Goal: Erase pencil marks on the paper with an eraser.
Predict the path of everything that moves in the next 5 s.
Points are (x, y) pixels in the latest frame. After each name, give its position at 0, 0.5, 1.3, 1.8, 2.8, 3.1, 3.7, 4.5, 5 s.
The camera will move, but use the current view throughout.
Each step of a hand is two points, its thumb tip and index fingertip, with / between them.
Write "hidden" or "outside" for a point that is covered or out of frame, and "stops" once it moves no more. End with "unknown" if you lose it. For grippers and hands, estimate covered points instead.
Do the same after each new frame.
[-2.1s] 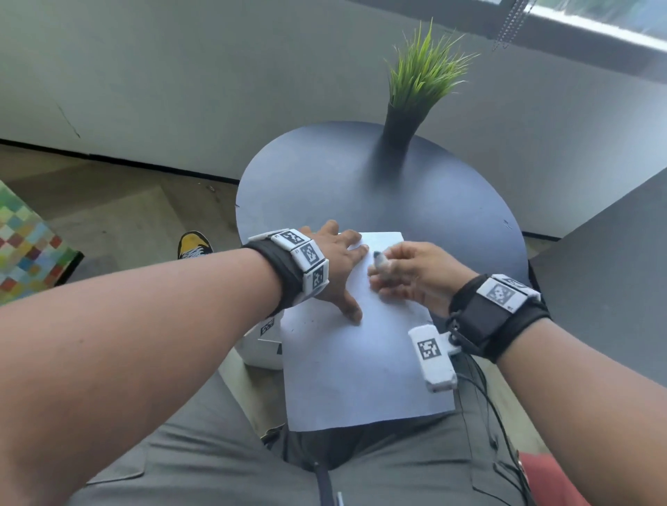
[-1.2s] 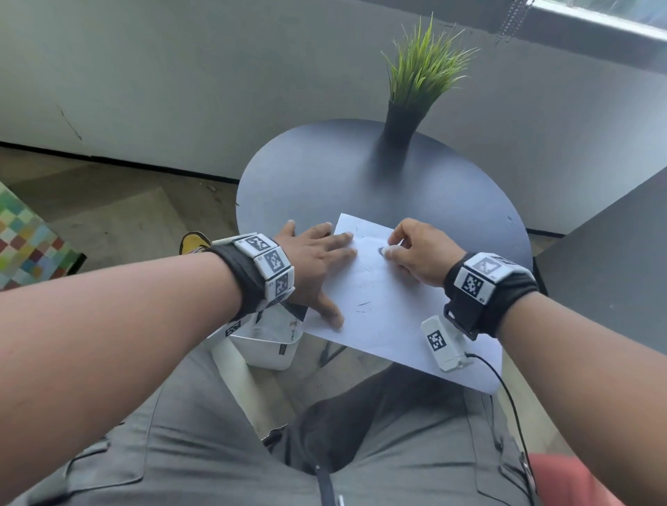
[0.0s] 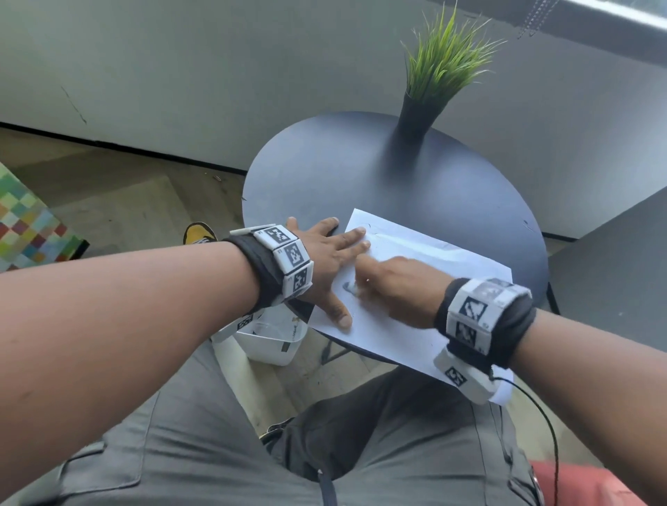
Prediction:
white sheet of paper: (417, 297) (416, 295) (422, 288) (420, 288) (421, 283) (421, 285) (418, 294) (416, 302) (413, 306)
small white eraser: (351, 288) (357, 289) (354, 289) (375, 270) (354, 307) (367, 318) (398, 283) (395, 268) (404, 264)
left hand: (352, 326)/(366, 239) (353, 327)/(369, 240) (346, 326)/(368, 244) (348, 327)/(368, 245) (348, 327)/(374, 248) (348, 328)/(377, 252) (357, 326)/(379, 252) (350, 328)/(374, 245) (348, 330)/(374, 245)
right hand: (364, 289)/(371, 276) (364, 284)/(377, 277) (355, 291)/(363, 285) (373, 268)/(384, 266) (356, 307)/(357, 301) (370, 322)/(378, 317) (395, 282)/(410, 286) (394, 270)/(410, 270) (401, 261)/(423, 263)

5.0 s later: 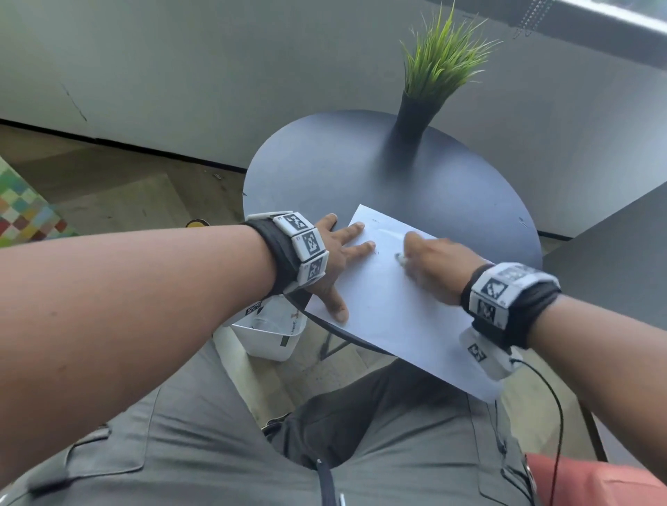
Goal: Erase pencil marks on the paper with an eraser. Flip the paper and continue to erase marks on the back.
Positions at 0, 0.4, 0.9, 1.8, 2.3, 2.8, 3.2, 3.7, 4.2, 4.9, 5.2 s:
white sheet of paper: (410, 299) (408, 299) (413, 297) (349, 280) (423, 139) (420, 203) (396, 267) (397, 274) (384, 303) (332, 279) (335, 273)
small white eraser: (401, 259) (394, 247) (366, 280) hidden hidden hidden hidden hidden hidden hidden (435, 272)
left hand: (346, 322)/(372, 240) (345, 322)/(371, 240) (346, 320)/(371, 239) (284, 254)/(284, 249) (316, 122)/(323, 117) (343, 215)/(341, 210) (320, 267)/(326, 220) (327, 279)/(330, 248) (300, 246)/(343, 241) (386, 323)/(396, 262) (393, 327)/(395, 261)
right hand: (399, 255)/(419, 257) (394, 248)/(408, 246) (367, 288)/(378, 278) (431, 294)/(424, 293) (528, 189)/(535, 194) (498, 238)/(509, 259) (490, 255)/(494, 256) (514, 235)/(501, 229) (461, 272)/(448, 270) (424, 302)/(400, 293) (434, 277)/(425, 277)

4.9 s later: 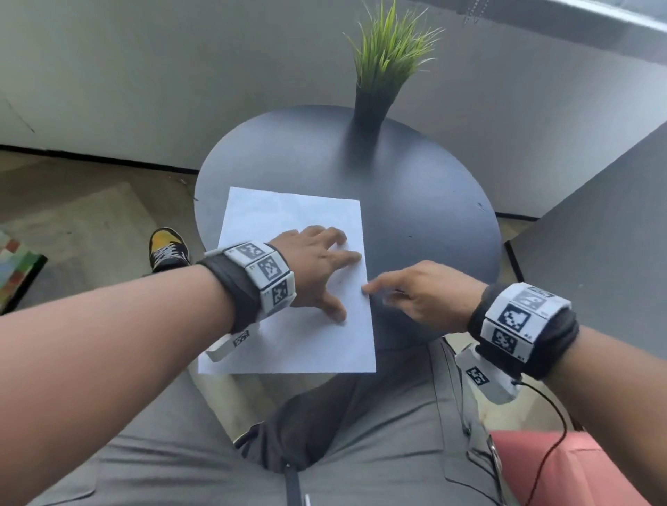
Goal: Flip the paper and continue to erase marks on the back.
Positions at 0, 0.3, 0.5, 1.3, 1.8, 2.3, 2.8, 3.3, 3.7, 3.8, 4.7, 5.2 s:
white sheet of paper: (292, 280) (294, 273) (293, 274) (293, 275) (309, 281) (315, 282) (319, 276) (319, 278) (320, 276) (321, 276) (321, 276) (336, 259)
small white eraser: hidden (392, 264) (367, 259) (360, 267) (372, 265) (358, 255) (343, 252) (331, 265) (331, 257) (346, 230) (320, 275) (364, 244)
left hand: (348, 319)/(357, 257) (355, 323)/(356, 255) (352, 329)/(356, 249) (353, 329)/(355, 244) (339, 313)/(339, 240) (313, 324)/(323, 239) (317, 319)/(329, 230) (319, 319)/(327, 227) (320, 320)/(326, 227) (320, 318)/(327, 227) (320, 319)/(327, 228) (307, 312)/(300, 230)
right hand: (383, 295)/(360, 287) (392, 269)/(384, 270) (363, 260)/(369, 255) (362, 272)/(376, 270) (369, 267)/(389, 269) (357, 258)/(373, 259) (341, 250)/(359, 246) (333, 263)/(346, 260) (338, 254)/(345, 250) (351, 231)/(363, 229) (329, 276)/(336, 272) (364, 242)/(384, 244)

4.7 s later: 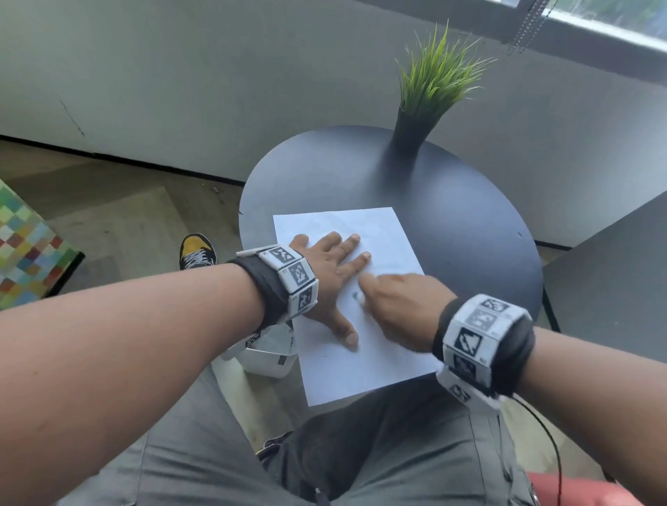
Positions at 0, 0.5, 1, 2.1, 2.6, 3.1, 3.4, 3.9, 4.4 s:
white sheet of paper: (359, 298) (375, 283) (376, 284) (389, 273) (391, 273) (370, 266) (382, 278) (387, 326) (401, 359)
small white eraser: (360, 297) (404, 269) (345, 298) (347, 309) (402, 277) (411, 291) (373, 313) (384, 319) (337, 311)
left hand: (358, 343)/(366, 249) (345, 335)/(339, 249) (345, 343)/(342, 251) (348, 347)/(340, 254) (350, 347)/(359, 268) (363, 334)/(345, 271) (355, 358)/(353, 278) (344, 320)/(332, 246) (353, 344)/(341, 252)
right hand: (368, 299)/(376, 296) (403, 267)/(424, 270) (351, 298)/(364, 293) (346, 312)/(366, 306) (398, 276)/(415, 280) (409, 290)/(422, 293) (369, 313)/(383, 309) (381, 314)/(398, 315) (340, 308)/(349, 306)

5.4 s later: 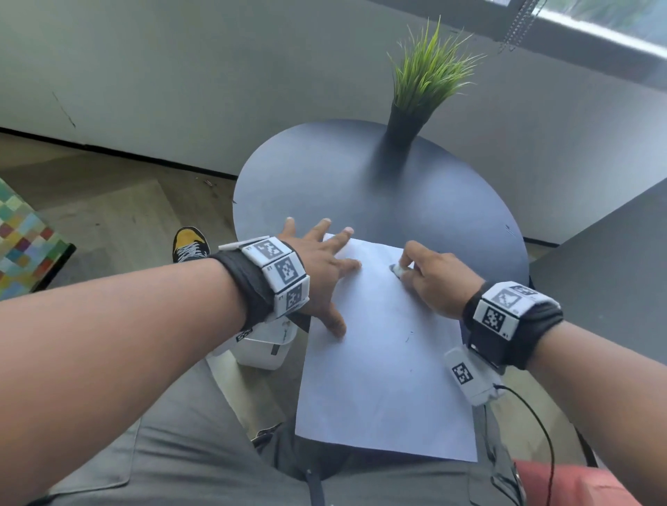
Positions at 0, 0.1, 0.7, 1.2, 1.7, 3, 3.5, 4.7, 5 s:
white sheet of paper: (386, 346) (384, 345) (384, 342) (385, 340) (390, 334) (412, 269) (409, 267) stops
small white eraser: (397, 269) (397, 270) (379, 308) (382, 300) (400, 291) (345, 300) (368, 276) (362, 301) (356, 308)
left hand: (352, 334)/(360, 261) (363, 336)/(356, 265) (368, 339)/(386, 268) (371, 341)/(388, 268) (379, 326)/(372, 262) (346, 328)/(365, 255) (346, 325)/(366, 253) (345, 323)/(373, 258) (347, 324)/(375, 260)
right hand: (396, 267)/(408, 273) (396, 266)/(406, 272) (384, 308)/(389, 305) (387, 300)/(394, 298) (401, 289)/(409, 289) (351, 299)/(353, 294) (366, 274)/(376, 271) (366, 299)/(373, 294) (360, 308)/(366, 301)

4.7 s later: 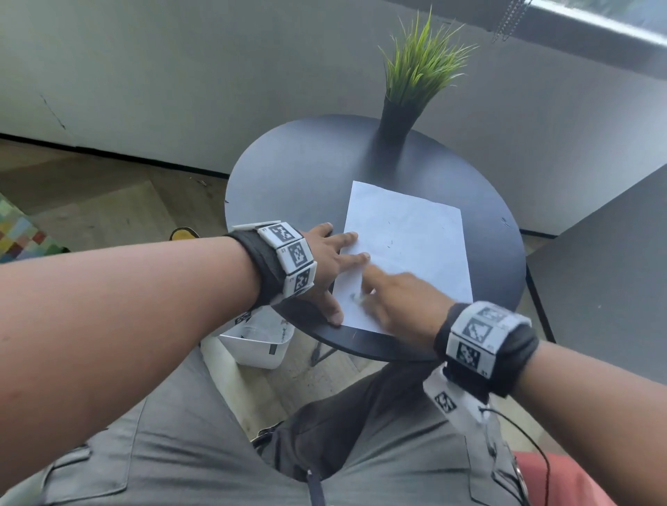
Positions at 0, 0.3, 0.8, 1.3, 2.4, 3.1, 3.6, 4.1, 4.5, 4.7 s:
white sheet of paper: (404, 261) (404, 260) (395, 256) (395, 255) (376, 247) (356, 246) (354, 247) (355, 247) (342, 247) (339, 247)
small white eraser: (357, 298) (351, 306) (385, 271) (359, 309) (408, 274) (393, 294) (392, 285) (413, 271) (397, 266) (374, 309)
left hand: (341, 322)/(368, 254) (343, 322)/(370, 256) (346, 320)/(372, 258) (346, 324)/(378, 262) (368, 324)/(362, 265) (373, 330)/(385, 258) (370, 330)/(385, 260) (335, 321)/(372, 268) (361, 325)/(378, 258) (356, 329)/(385, 261)
right hand: (362, 296)/(369, 291) (356, 305)/(361, 299) (384, 270)/(392, 269) (365, 309)/(365, 306) (409, 270)/(417, 273) (395, 293)/(402, 290) (395, 287)/(400, 285) (411, 268)/(416, 269) (394, 263)/(401, 261) (381, 306)/(376, 302)

